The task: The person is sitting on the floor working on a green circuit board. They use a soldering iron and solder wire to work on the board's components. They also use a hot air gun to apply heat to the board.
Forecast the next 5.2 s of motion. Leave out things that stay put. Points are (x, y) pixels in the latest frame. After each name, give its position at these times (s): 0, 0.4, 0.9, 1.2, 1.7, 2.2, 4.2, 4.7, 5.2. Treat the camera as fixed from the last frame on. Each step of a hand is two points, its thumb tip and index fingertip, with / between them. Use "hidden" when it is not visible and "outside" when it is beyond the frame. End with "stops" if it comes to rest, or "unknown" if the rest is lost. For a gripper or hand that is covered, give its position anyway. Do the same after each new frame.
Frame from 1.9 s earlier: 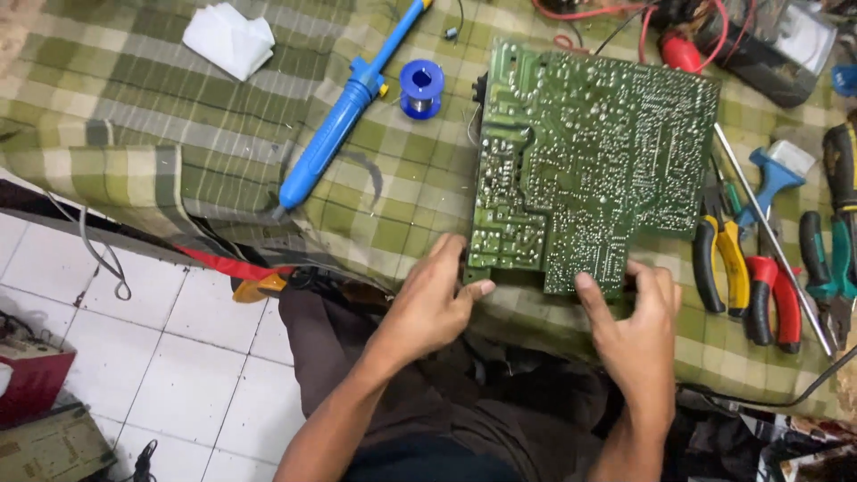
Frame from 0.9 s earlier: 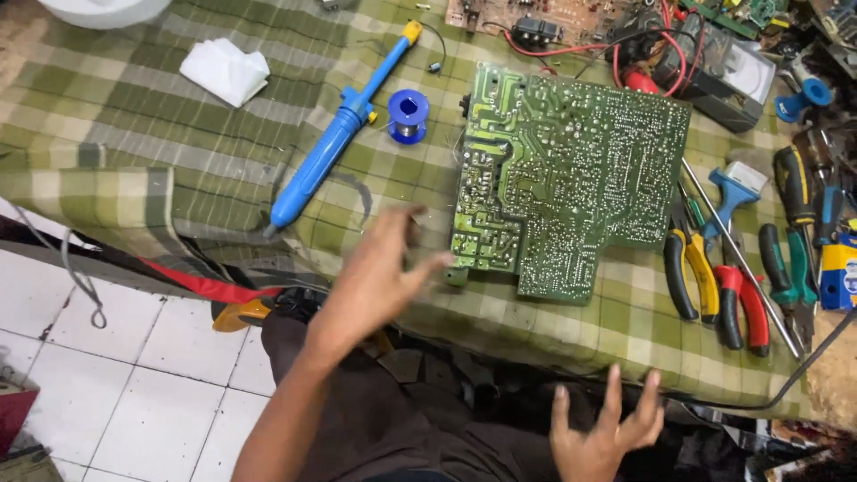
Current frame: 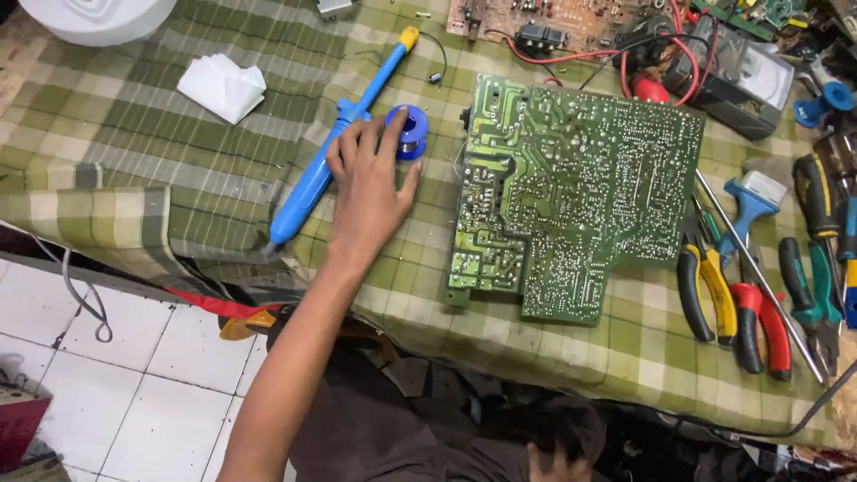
blue spool of solder wire: (407, 131) (418, 131) (418, 135) (403, 132) (385, 125) (412, 361) (357, 445) (358, 427) (376, 350)
left hand: (417, 166)/(403, 115) (425, 162)/(411, 111) (428, 158)/(400, 99) (421, 145)/(397, 99) (409, 135)/(365, 106) (429, 386)/(374, 342) outside/(358, 409) (361, 468)/(364, 389) (391, 374)/(382, 326)
right hand: (531, 467)/(531, 441) (564, 466)/(565, 481) (557, 431)/(564, 428) (552, 425)/(564, 420) (552, 427)/(560, 428) (512, 428)/(522, 343) unknown

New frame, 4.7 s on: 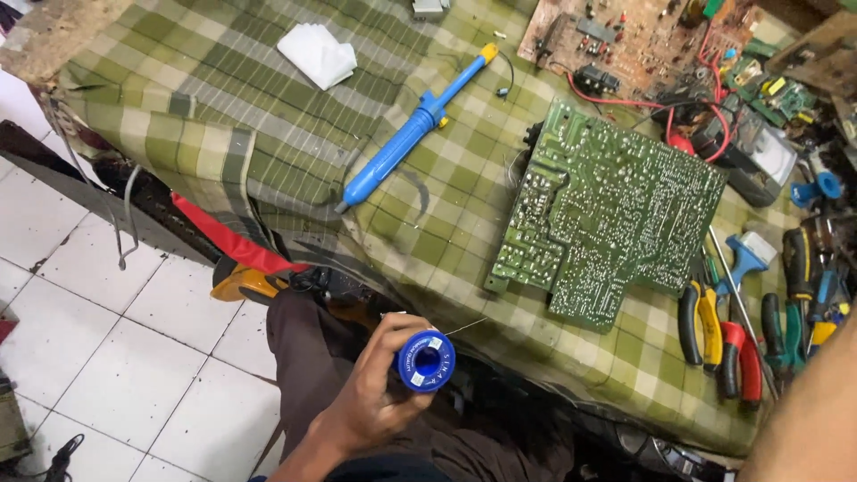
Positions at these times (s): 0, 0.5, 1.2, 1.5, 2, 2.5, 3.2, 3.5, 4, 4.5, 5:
blue spool of solder wire: (426, 361) (442, 303) (457, 258) (456, 259) (458, 257) (463, 259) (470, 263) (473, 263) (470, 266) stops
orange-handled soldering iron: hidden (790, 428) (538, 364) (538, 365) (532, 359) (527, 360) (527, 361) (528, 363) (527, 369) (525, 378) (526, 378)
left hand: (432, 391)/(433, 333) (458, 324)/(446, 287) (466, 280)/(461, 246) (467, 280)/(463, 246) (469, 278)/(465, 246) (473, 280)/(467, 249) (482, 279)/(473, 250) (483, 281)/(476, 251) (480, 284)/(472, 253) (479, 292)/(471, 262) (479, 292)/(471, 263)

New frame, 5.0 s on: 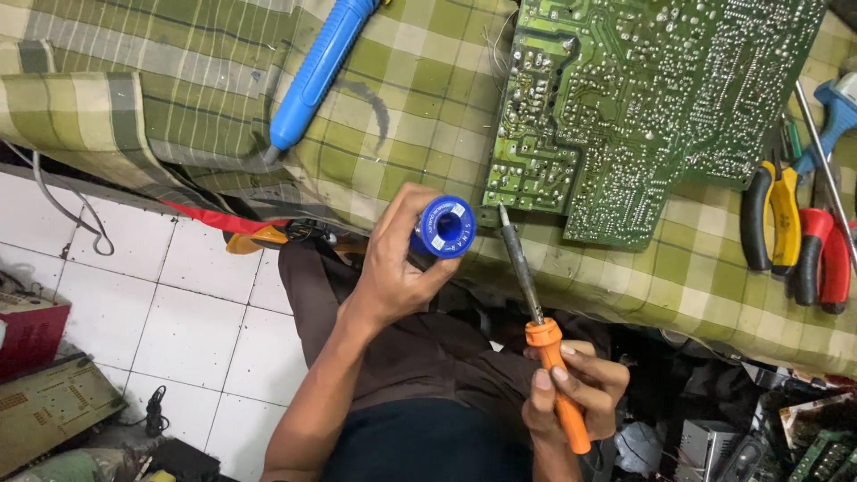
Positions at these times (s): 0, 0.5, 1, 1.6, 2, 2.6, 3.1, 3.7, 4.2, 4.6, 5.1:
green circuit board: (649, 87) (649, 87) (649, 87) (647, 101) (642, 93) (671, 36) (656, 49) (650, 14) outside outside outside
blue spool of solder wire: (445, 228) (444, 224) (429, 57) (437, 56) stops
orange-handled soldering iron: (544, 336) (569, 339) outside outside outside outside outside outside outside outside outside
left hand: (462, 254)/(451, 210) (462, 246)/(449, 203) (430, 81)/(405, 18) outside outside outside outside outside outside outside outside
right hand: (544, 372)/(555, 379) (571, 378)/(584, 378) outside outside outside outside outside outside outside outside outside

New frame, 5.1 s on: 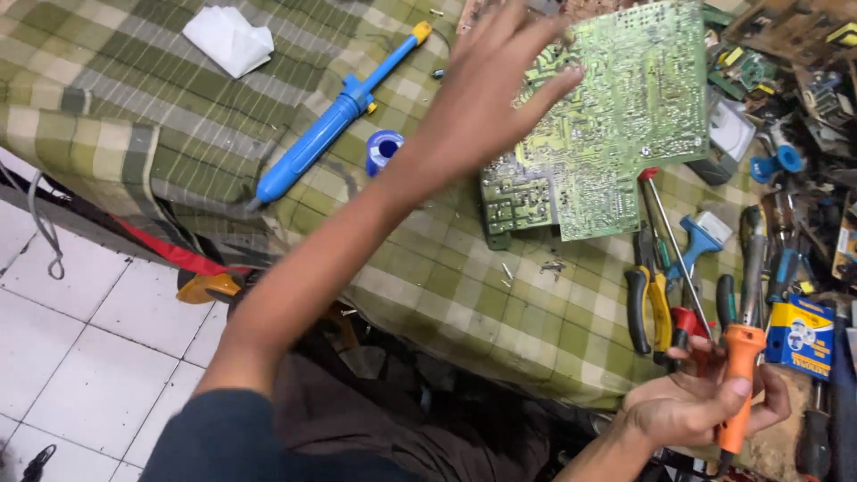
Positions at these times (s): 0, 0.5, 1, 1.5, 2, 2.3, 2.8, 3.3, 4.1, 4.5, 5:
blue spool of solder wire: (384, 153) (389, 147) (450, 181) (472, 257) (462, 271) (445, 205) (448, 200) (448, 200) (450, 203) (453, 214) (453, 218)
orange-handled soldering iron: (745, 343) (608, 314) (592, 300) (582, 242) (605, 267) (579, 304) (556, 299) (555, 300) (555, 301) (563, 311) (566, 316)
left hand: (570, 79)/(562, 57) (409, 164)/(387, 103) (470, 204)/(460, 163) (486, 283)/(487, 216) (479, 302)/(474, 220) (464, 231)/(456, 161) (458, 230)/(460, 158) (462, 227)/(460, 156) (461, 231)/(462, 159) (461, 237)/(466, 170) (460, 242)/(469, 175)
right hand: (744, 380)/(763, 378) (632, 350)/(647, 342) (606, 338)/(610, 329) (514, 282)/(545, 286) (550, 306)/(570, 317) (601, 347)/(614, 327) (575, 339)/(584, 332) (574, 337)/(582, 328) (575, 339)/(583, 332) (588, 353)/(594, 342) (592, 355)/(597, 346)

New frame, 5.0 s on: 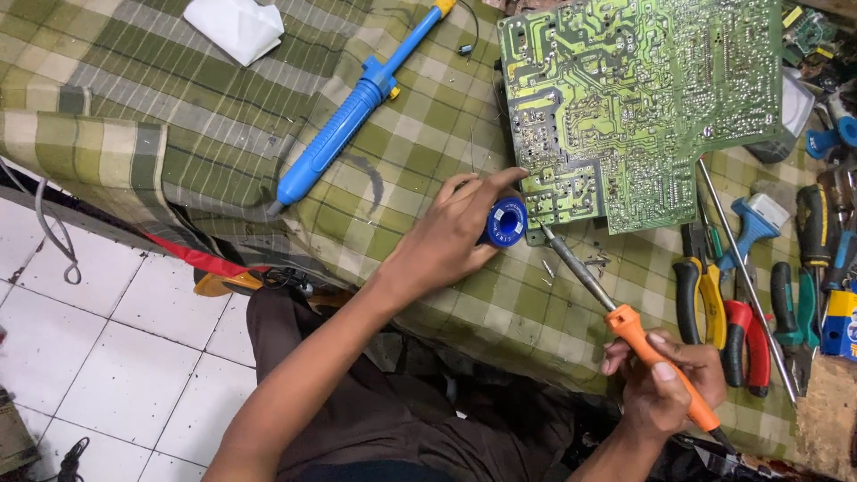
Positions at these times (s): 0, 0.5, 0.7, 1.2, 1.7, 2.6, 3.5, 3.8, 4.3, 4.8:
blue spool of solder wire: (505, 222) (505, 223) (505, 223) (505, 223) (469, 195) (454, 195) stops
orange-handled soldering iron: (624, 321) (623, 320) (623, 320) (622, 321) (640, 327) (775, 329) (662, 405) (655, 403) (793, 389) (645, 319)
blue desoldering pump: (363, 102) (363, 102) (363, 102) (363, 102) (363, 102) (400, 115) (462, 452) (470, 457) (506, 244) (533, 96)
left hand: (506, 244)/(523, 174) (504, 246)/(523, 175) (505, 246)/(524, 174) (504, 245)/(523, 175) (484, 223)/(479, 150) (373, 169)/(354, 130) (457, 427)/(454, 431) (469, 431)/(471, 433) (533, 319)/(526, 271) (513, 76)/(579, 87)
right hand: (658, 366)/(661, 355) (656, 363)/(658, 352) (656, 364)/(657, 355) (655, 364)/(657, 354) (674, 372)/(674, 357) (804, 416)/(792, 353) outside outside outside/(789, 438) (680, 352)/(685, 350)

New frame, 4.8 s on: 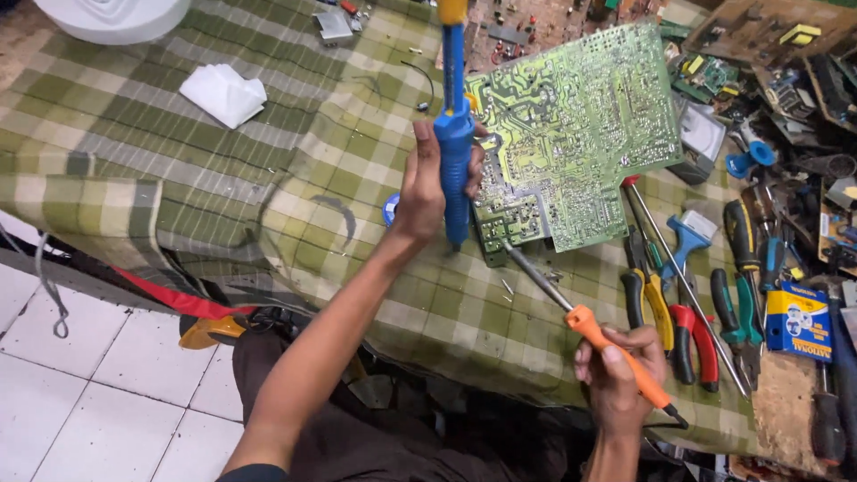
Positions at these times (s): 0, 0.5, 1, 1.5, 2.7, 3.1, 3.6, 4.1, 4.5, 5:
orange-handled soldering iron: (581, 320) (567, 307) (557, 315) (559, 315) (557, 316) (558, 316) (558, 316) (597, 315) (717, 349) (691, 412)
blue desoldering pump: (455, 141) (421, 141) (417, 141) (427, 138) (420, 151) (415, 153) (415, 158) (429, 136) (472, 285) (467, 441)
left hand: (425, 127)/(485, 132) (431, 141)/(438, 130) (396, 141)/(446, 139) (399, 137)/(450, 124) (389, 150)/(438, 142) (385, 151)/(435, 143) (382, 153)/(430, 148) (440, 127)/(448, 118) (460, 282)/(454, 262) (463, 419)/(460, 429)
right hand: (611, 346)/(618, 345) (589, 333)/(596, 333) (574, 342)/(583, 345) (575, 342)/(584, 347) (572, 345)/(582, 348) (572, 344)/(583, 349) (573, 345)/(583, 345) (606, 350)/(618, 347) (714, 393)/(717, 380) outside/(708, 478)

